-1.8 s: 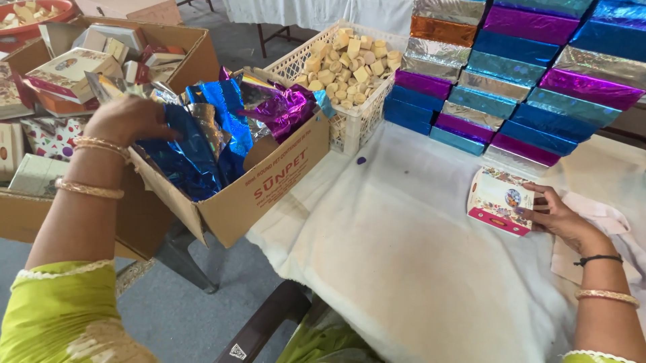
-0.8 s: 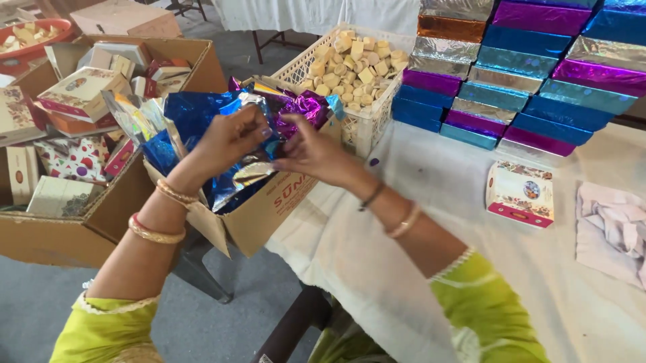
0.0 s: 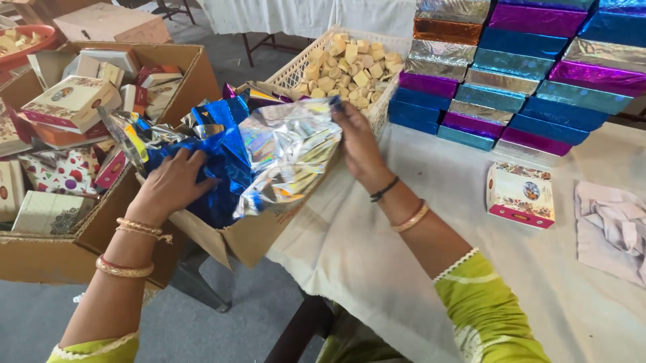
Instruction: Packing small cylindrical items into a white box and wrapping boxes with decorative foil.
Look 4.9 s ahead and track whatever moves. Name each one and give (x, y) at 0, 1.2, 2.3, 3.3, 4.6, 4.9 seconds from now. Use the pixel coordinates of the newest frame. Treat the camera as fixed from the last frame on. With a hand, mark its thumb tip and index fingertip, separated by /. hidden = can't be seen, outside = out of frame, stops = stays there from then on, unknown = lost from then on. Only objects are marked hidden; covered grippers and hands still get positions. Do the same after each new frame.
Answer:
blue and silver foil sheet: (287, 154) (474, 189) (472, 201) (475, 216) (495, 229) (482, 210)
left hand: (215, 183)/(201, 160) (226, 212)/(222, 211) outside outside (506, 176)/(498, 167) (494, 161)/(491, 150)
right hand: (332, 112)/(326, 108) (522, 133)/(511, 128) (550, 164)/(536, 158) (547, 169)/(536, 167) (555, 173)/(552, 170) (549, 179)/(559, 173)

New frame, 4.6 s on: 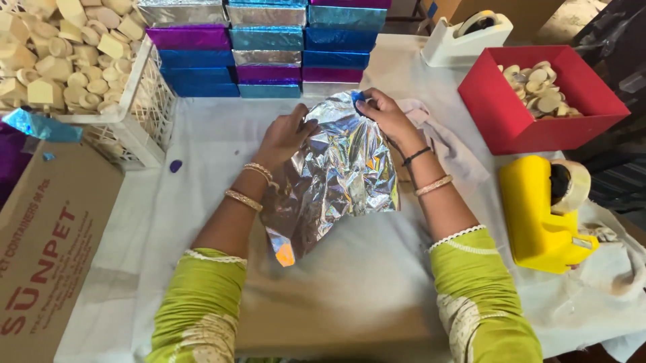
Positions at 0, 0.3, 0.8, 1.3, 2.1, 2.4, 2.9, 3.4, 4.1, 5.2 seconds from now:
blue and silver foil sheet: (333, 173) (315, 161) (307, 154) (320, 147) (320, 147) (321, 147) (329, 145) (329, 135) (311, 145) (319, 149)
left hand: (316, 123)/(308, 115) (297, 113)/(289, 102) (345, 143)/(338, 123) (311, 131)/(318, 107) (314, 129)/(310, 101) (340, 144)/(338, 115) (340, 148)/(337, 117) (343, 142)/(332, 111) (337, 119)/(323, 94) (295, 117)/(292, 77)
right hand: (357, 105)/(355, 101) (355, 111)/(361, 103) (350, 109)/(352, 99) (376, 98)/(376, 90) (375, 115)/(379, 118) (375, 117)/(380, 119) (383, 111)/(381, 117) (401, 71)/(376, 74) (350, 89)/(340, 90) (340, 100)/(338, 95)

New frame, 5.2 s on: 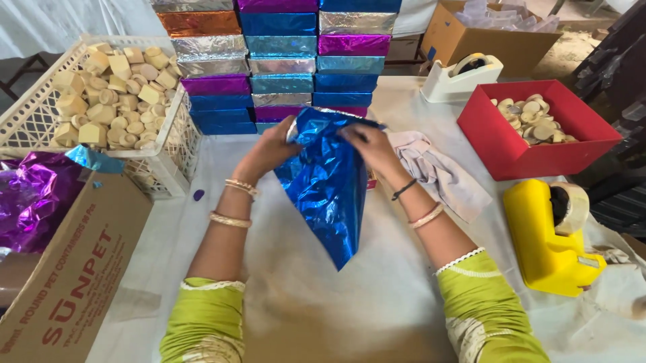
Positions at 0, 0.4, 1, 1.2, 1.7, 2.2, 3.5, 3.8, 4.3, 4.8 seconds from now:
small white and red printed box: (371, 180) hidden hidden hidden hidden hidden (323, 142) (316, 148) (319, 186) (318, 180)
blue and silver foil sheet: (326, 179) (325, 174) (323, 194) (319, 184) (317, 186) (318, 185) (321, 202) (319, 192) stops
left hand: (304, 151)/(301, 117) (295, 141)/(292, 139) (288, 136)/(277, 114) (344, 154)/(336, 136) (360, 178)/(350, 150) (362, 176)/(354, 143) (368, 196)/(363, 175) (353, 211)/(339, 208) (313, 176)/(300, 162) (316, 179)/(303, 175)
right hand: (344, 135)/(342, 131) (357, 127)/(358, 114) (354, 142)/(352, 130) (354, 144)/(351, 132) (365, 143)/(362, 140) (362, 146)/(357, 143) (333, 150)/(334, 112) (330, 164)/(326, 134) (348, 206)/(321, 169) (345, 178)/(341, 151)

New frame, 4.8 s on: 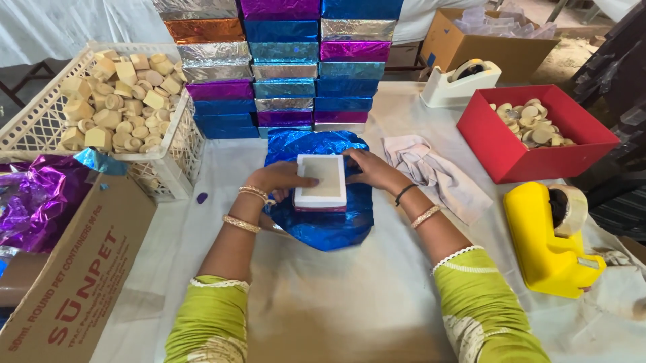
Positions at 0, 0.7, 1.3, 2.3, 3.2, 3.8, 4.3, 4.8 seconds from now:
blue and silver foil sheet: (319, 192) (318, 184) (316, 194) (318, 195) (313, 195) (312, 169) (316, 168) (321, 168)
left hand: (318, 181)/(305, 178) (312, 178)/(292, 169) (337, 200)/(327, 156) (293, 197)/(323, 170) (297, 198)/(325, 171) (280, 159)/(292, 156) (279, 160)/(276, 150) (329, 174)/(318, 157)
right hand: (347, 181)/(343, 154) (353, 165)/(359, 153) (350, 181)/(355, 155) (354, 177)/(354, 150) (330, 255)/(310, 238) (336, 167)/(335, 160) (335, 163)/(340, 156) (341, 162)/(344, 157)

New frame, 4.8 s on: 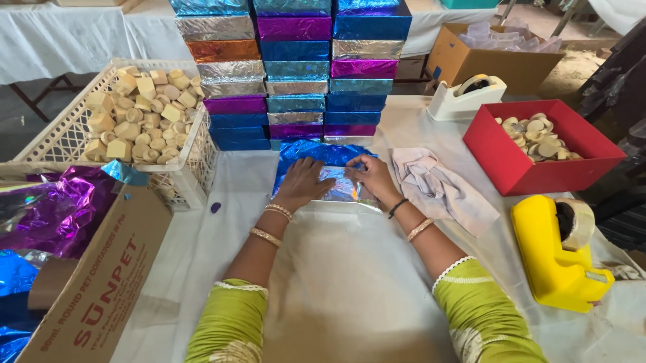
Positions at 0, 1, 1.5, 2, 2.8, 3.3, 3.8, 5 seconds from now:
small white and red printed box: (331, 186) (336, 187) (332, 187) (336, 186) (332, 187) (328, 187) (319, 190) (317, 193)
blue and silver foil sheet: (327, 177) (323, 177) (321, 177) (320, 174) (315, 176) (319, 174) (308, 178) (305, 183)
left hand: (334, 184)/(323, 167) (327, 186)/(326, 182) (316, 172)/(315, 171) (336, 199)/(345, 184) (328, 202)/(330, 173) (327, 202)/(328, 177) stops
right hand: (346, 171)/(349, 166) (358, 165)/(361, 162) (355, 167)/(356, 163) (355, 169)/(354, 165) (355, 171)/(354, 166) (358, 146)/(357, 143) (319, 156)/(314, 146) (326, 171)/(321, 160)

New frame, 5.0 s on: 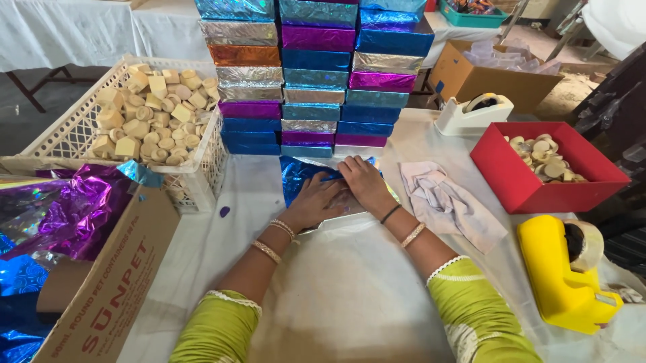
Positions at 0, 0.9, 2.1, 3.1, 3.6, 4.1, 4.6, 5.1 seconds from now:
blue and silver foil sheet: (325, 192) (336, 195) (338, 193) (336, 192) (336, 197) (333, 198) (336, 193) (345, 194)
left hand: (346, 211)/(345, 187) (336, 198)/(336, 186) (346, 211)/(343, 192) (345, 211)/(335, 198) (311, 195)/(316, 177) (297, 197)/(296, 199) (341, 208)/(347, 192) (344, 209)/(352, 196)
right hand: (346, 180)/(342, 169) (351, 192)/(349, 186) (353, 182)/(351, 179) (350, 208)/(354, 200) (357, 220)/(351, 204) (356, 220)/(351, 204) (359, 217)/(356, 202) (380, 182)/(370, 173)

